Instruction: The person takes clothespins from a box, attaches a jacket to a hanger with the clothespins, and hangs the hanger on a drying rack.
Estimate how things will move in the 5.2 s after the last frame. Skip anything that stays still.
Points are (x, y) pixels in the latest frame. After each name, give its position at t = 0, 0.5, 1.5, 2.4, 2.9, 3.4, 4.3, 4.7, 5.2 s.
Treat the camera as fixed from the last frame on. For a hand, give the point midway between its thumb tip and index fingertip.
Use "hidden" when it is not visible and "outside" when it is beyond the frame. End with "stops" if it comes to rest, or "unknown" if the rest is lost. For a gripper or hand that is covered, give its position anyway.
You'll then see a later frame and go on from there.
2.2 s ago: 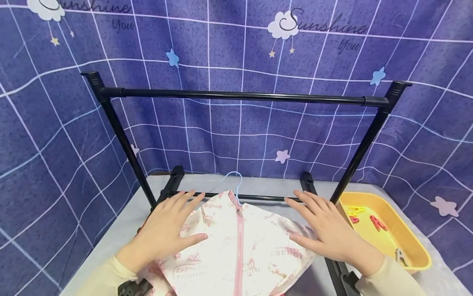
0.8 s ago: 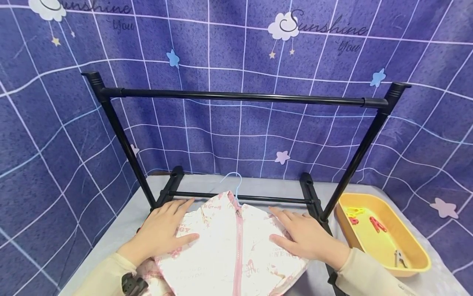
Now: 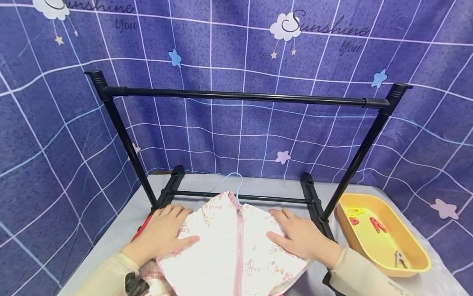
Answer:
white and pink printed jacket: (234, 251) (235, 250) (235, 250) (234, 250) (234, 250) (234, 249) (234, 245) (234, 243) (236, 240)
light blue hanger: (237, 195) (238, 194) (235, 194) (233, 194) (228, 195) (230, 192) (237, 182) (240, 176) (246, 170)
left hand: (191, 224) (190, 225) (187, 224) (184, 223) (184, 222) (185, 218) (188, 197) (188, 194) (190, 191)
right hand: (265, 223) (266, 223) (266, 220) (270, 217) (272, 211) (274, 208) (281, 200) (284, 198) (289, 195)

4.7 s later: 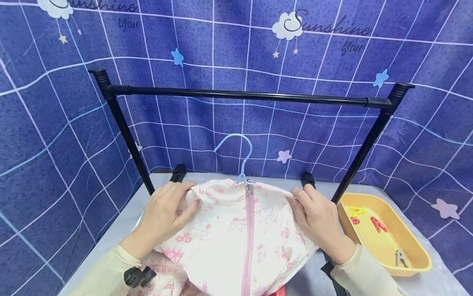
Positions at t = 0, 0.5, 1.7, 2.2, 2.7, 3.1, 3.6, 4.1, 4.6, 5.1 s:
white and pink printed jacket: (236, 241) (238, 238) (242, 232) (243, 228) (245, 225) (248, 222) (252, 220) (256, 222) (258, 227) (258, 230)
light blue hanger: (242, 174) (248, 169) (253, 159) (254, 154) (258, 150) (260, 146) (267, 142) (273, 146) (278, 154) (279, 160)
left hand: (191, 192) (192, 190) (193, 179) (193, 176) (194, 172) (196, 169) (202, 164) (210, 167) (214, 173) (215, 175)
right hand: (285, 196) (291, 193) (300, 185) (304, 179) (309, 174) (314, 170) (320, 167) (324, 171) (323, 179) (324, 185)

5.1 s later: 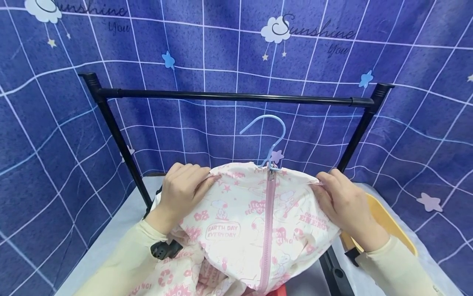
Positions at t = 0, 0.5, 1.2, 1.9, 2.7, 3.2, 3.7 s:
right hand: (312, 182) (313, 184) (333, 179) (347, 176) (360, 178) (363, 182) (364, 184)

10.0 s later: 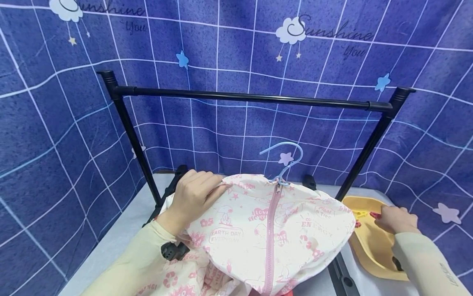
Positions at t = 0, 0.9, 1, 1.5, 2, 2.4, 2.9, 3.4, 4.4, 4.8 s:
red clothespin: (375, 215) (376, 212) (376, 211) (376, 208) (377, 204) (375, 201) (384, 199) (385, 197) (385, 193) (384, 191)
right hand: (376, 220) (377, 215) (377, 215) (376, 213) (376, 209) (375, 207) (383, 204) (384, 202) (385, 197) (383, 195)

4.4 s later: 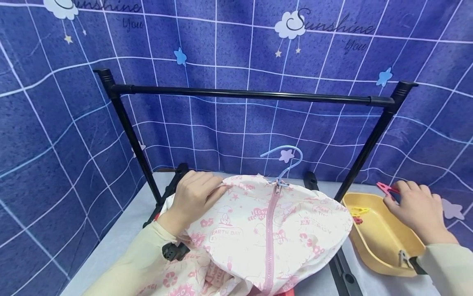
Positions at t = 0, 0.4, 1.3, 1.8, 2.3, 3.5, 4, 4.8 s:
red clothespin: (387, 190) (386, 188) (378, 185) (372, 184) (366, 184) (347, 187) (341, 188) (333, 196)
right hand: (386, 194) (384, 192) (379, 190) (373, 189) (368, 189) (351, 190) (344, 192) (337, 198)

